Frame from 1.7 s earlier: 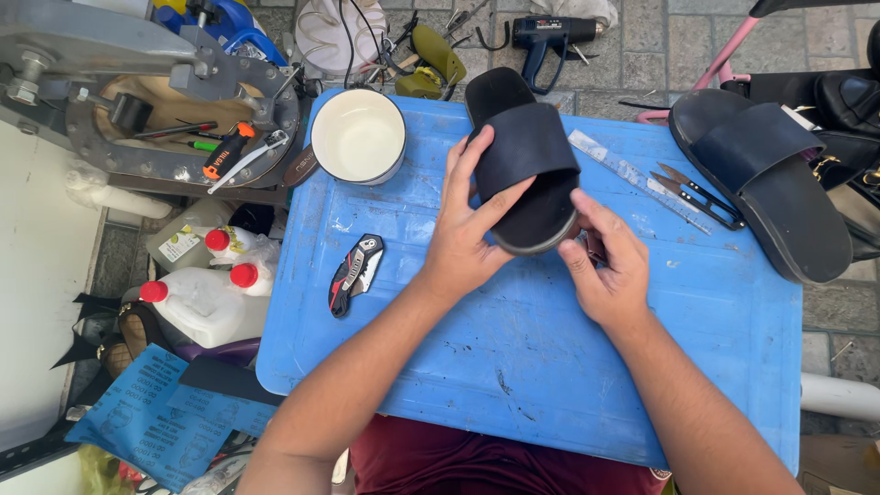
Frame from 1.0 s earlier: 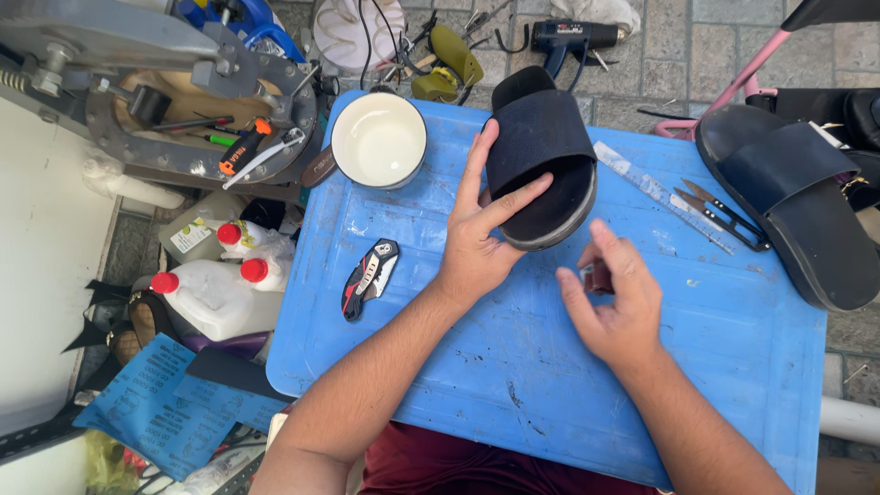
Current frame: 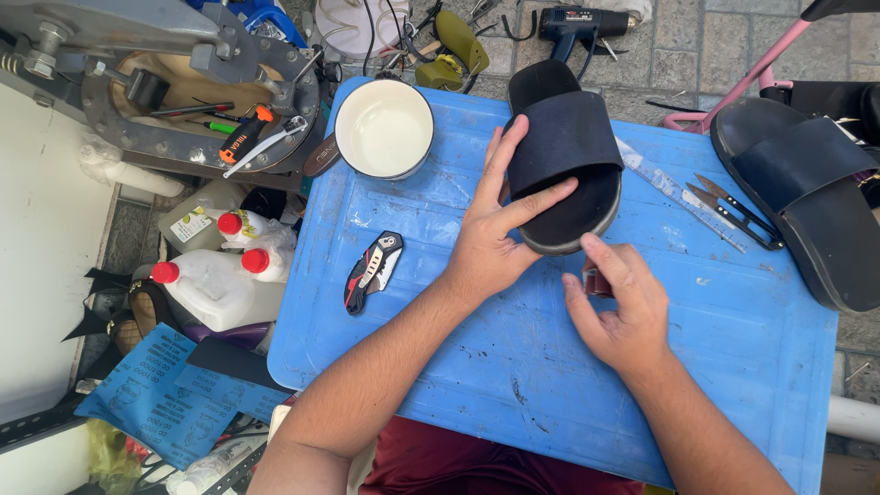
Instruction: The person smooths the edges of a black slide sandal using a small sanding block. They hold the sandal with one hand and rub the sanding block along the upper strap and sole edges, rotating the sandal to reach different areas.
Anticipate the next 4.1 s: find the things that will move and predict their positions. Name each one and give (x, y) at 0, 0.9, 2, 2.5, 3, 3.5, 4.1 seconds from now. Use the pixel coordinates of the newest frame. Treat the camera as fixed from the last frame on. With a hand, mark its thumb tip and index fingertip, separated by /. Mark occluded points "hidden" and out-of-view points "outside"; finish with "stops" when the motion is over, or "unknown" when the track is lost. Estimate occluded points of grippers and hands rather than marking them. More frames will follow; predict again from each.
black slide sandal: (564, 153) (572, 167) (599, 158) (589, 157) (602, 185) stops
small reddish-brown folded sandpaper: (595, 281) (660, 234) (675, 228) (656, 231) (652, 235) (652, 233) (643, 234)
left hand: (569, 238)/(575, 188) (593, 292)/(586, 271) (600, 220)/(554, 157) (567, 229)/(589, 143) (563, 234)/(609, 166) (557, 243)/(616, 164) (554, 295)/(610, 209)
right hand: (567, 276)/(590, 236) (637, 241)/(669, 214) (670, 229)/(684, 202) (647, 239)/(673, 209) (631, 255)/(662, 220) (623, 255)/(656, 212) (617, 256)/(645, 214)

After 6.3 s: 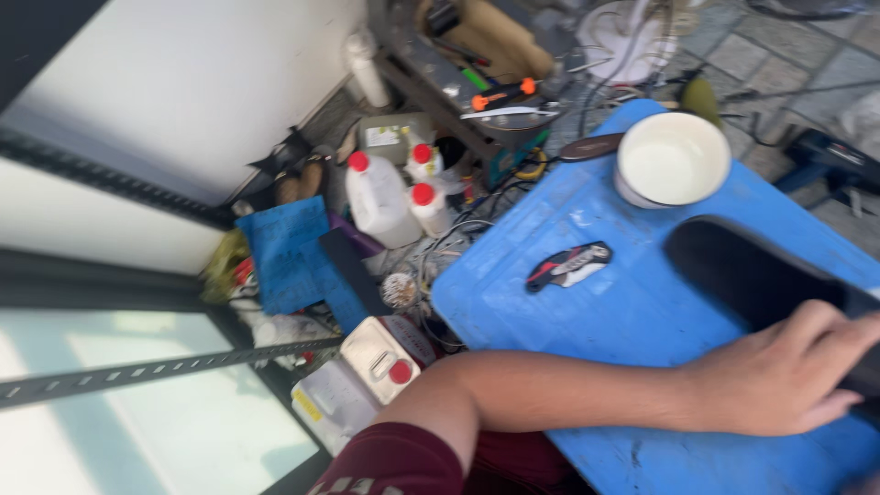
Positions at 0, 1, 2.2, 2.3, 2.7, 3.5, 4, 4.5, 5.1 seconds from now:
black slide sandal: (797, 296) (576, 308) (566, 331) stops
small reddish-brown folded sandpaper: hidden (685, 253) (658, 261) (657, 260) (661, 259) (667, 258) (660, 263) (653, 270) (662, 256)
left hand: (856, 406)/(876, 315) (634, 340)/(634, 229) (620, 311)/(641, 239) stops
right hand: (862, 344)/outside (681, 259)/(690, 251) (655, 269)/(664, 260) (652, 272)/(659, 262) (651, 276)/(653, 265) (651, 274)/(652, 265) (649, 285)/(648, 272) (643, 291)/(642, 276) (647, 276)/(650, 268)

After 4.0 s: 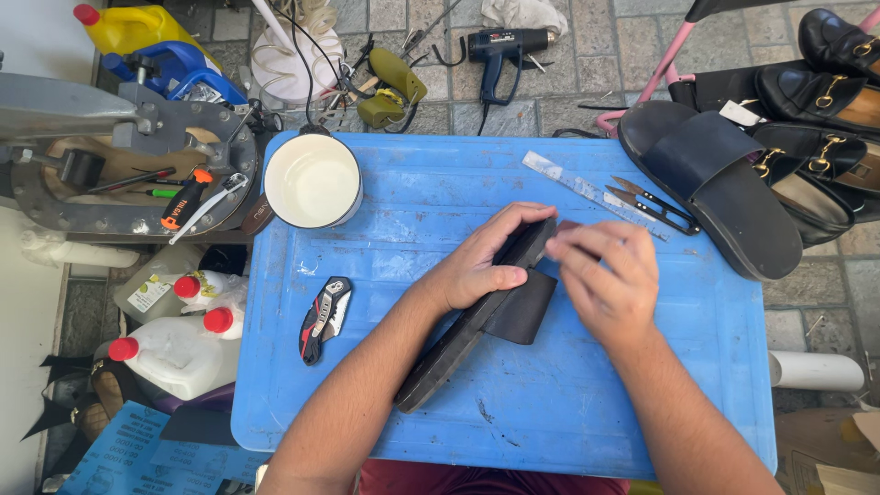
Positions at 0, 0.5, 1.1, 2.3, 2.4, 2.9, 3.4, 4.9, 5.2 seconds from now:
small reddish-brown folded sandpaper: (565, 232) (559, 240) (567, 226) (593, 237) (593, 238) (586, 231) (588, 229) (597, 236) (594, 237)
left hand: (523, 280)/(548, 213) (522, 279)/(547, 214) (523, 284)/(548, 215) (534, 286)/(552, 210) (531, 285)/(555, 207) (522, 265)/(546, 221) (569, 262)/(543, 217) (575, 246)/(575, 205) (573, 245)/(572, 210)
right hand: (560, 255)/(553, 242) (555, 262)/(547, 247) (558, 247)/(555, 238) (598, 227)/(622, 200) (595, 227)/(611, 199) (591, 246)/(612, 227) (590, 241)/(621, 231) (591, 248)/(608, 213) (603, 244)/(596, 211)

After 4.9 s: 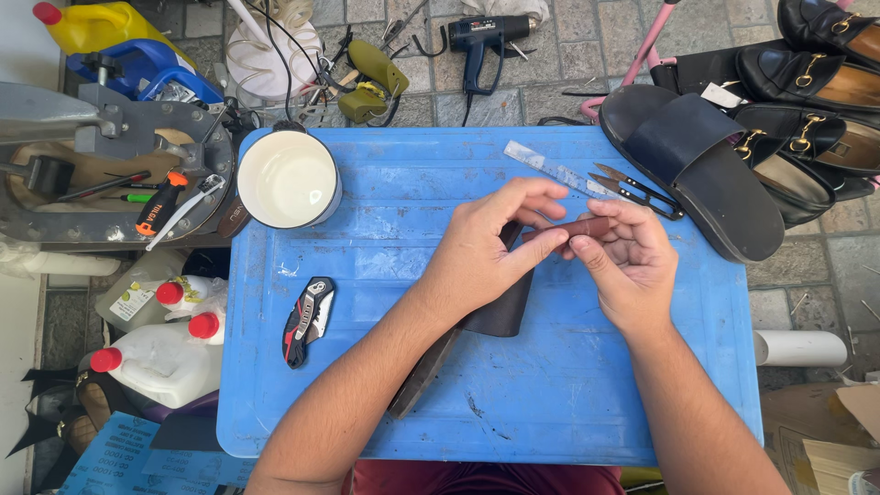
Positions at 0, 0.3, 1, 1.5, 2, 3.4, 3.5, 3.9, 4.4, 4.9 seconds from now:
black slide sandal: (466, 316) (469, 317) (465, 319) (473, 318) (471, 312) (480, 326) stops
small reddish-brown folded sandpaper: (583, 230) (581, 230) (572, 237) (586, 219) (553, 223) (536, 240) (537, 233) (540, 226) stops
left hand: (561, 240)/(560, 199) (558, 239)/(557, 204) (558, 243)/(547, 233) (556, 237)/(544, 206) (505, 198)/(537, 186) (503, 208)/(549, 173) (502, 211)/(548, 175) (500, 211)/(542, 173) (501, 209)/(541, 173) (497, 205)/(539, 173)
right hand: (578, 241)/(594, 205) (590, 237)/(583, 203) (582, 235)/(570, 237) (583, 230)/(587, 204) (560, 246)/(561, 215) (528, 266)/(526, 258) (532, 256)/(528, 247) (537, 251)/(527, 242) (531, 245)/(529, 235) (528, 246)/(527, 236)

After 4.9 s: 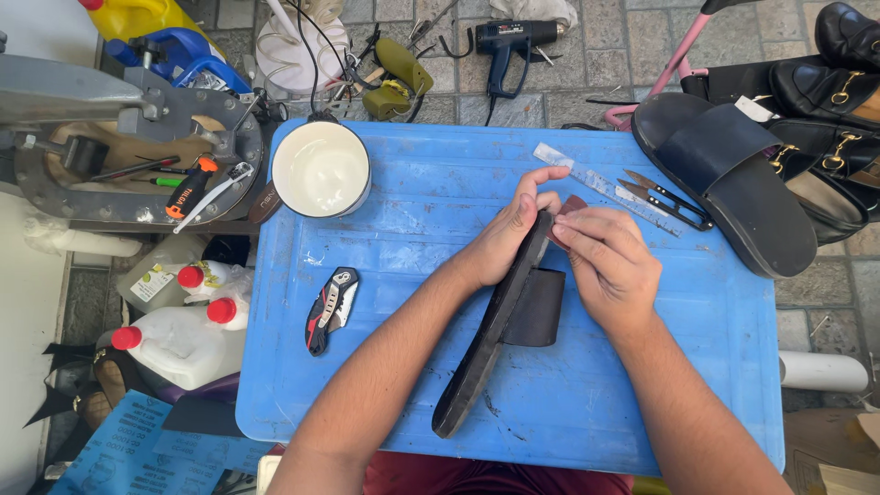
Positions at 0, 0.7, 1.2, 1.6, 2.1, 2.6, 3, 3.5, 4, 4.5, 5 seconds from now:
small reddish-brown folded sandpaper: (569, 214) (572, 208) (562, 223) (562, 219) (572, 209) (564, 232) (564, 229) (567, 214) (584, 205) (554, 214) (552, 217)
left hand: (529, 196)/(569, 170) (532, 195)/(568, 167) (529, 200)/(562, 170) (529, 206)/(560, 169) (531, 202)/(562, 171) (535, 204)/(563, 167) (535, 208)/(565, 167) (534, 216)/(563, 172) (537, 290)/(543, 198) stops
right hand: (554, 240)/(556, 229) (564, 239)/(560, 228) (566, 249)/(552, 240) (558, 248)/(552, 239) (564, 237)/(562, 226) (562, 254)/(553, 244) (555, 253)/(553, 245) (568, 235)/(561, 227) (586, 215)/(590, 206) (556, 222)/(555, 210) (548, 244)/(544, 237)

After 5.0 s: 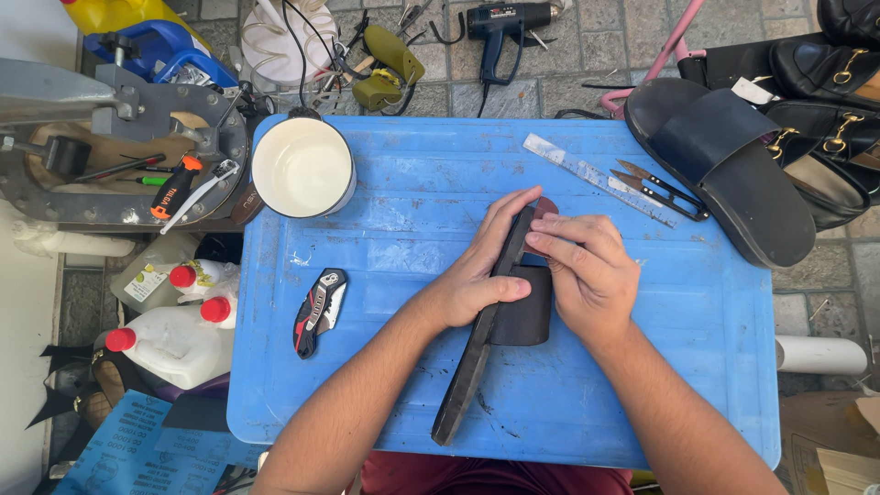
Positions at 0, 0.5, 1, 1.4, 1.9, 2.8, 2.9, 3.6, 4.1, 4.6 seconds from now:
small reddish-brown folded sandpaper: (543, 214) (560, 201) (562, 199) (561, 201) (550, 216) (546, 219) (551, 205) (555, 220) (562, 201) (571, 201)
left hand: (529, 292)/(535, 187) (534, 296)/(537, 181) (531, 295)/(537, 177) (532, 300)/(540, 180) (529, 301)/(539, 179) (526, 301)/(542, 182) (529, 302)/(539, 182) (532, 300)/(514, 170) stops
right hand: (540, 242)/(535, 235) (551, 228)/(545, 218) (551, 241)/(539, 227) (554, 241)/(540, 226) (541, 261)/(531, 248) (537, 261)/(533, 253) (552, 243)/(538, 233) (540, 254)/(534, 244) (559, 231)/(544, 219) (555, 229)/(548, 215)

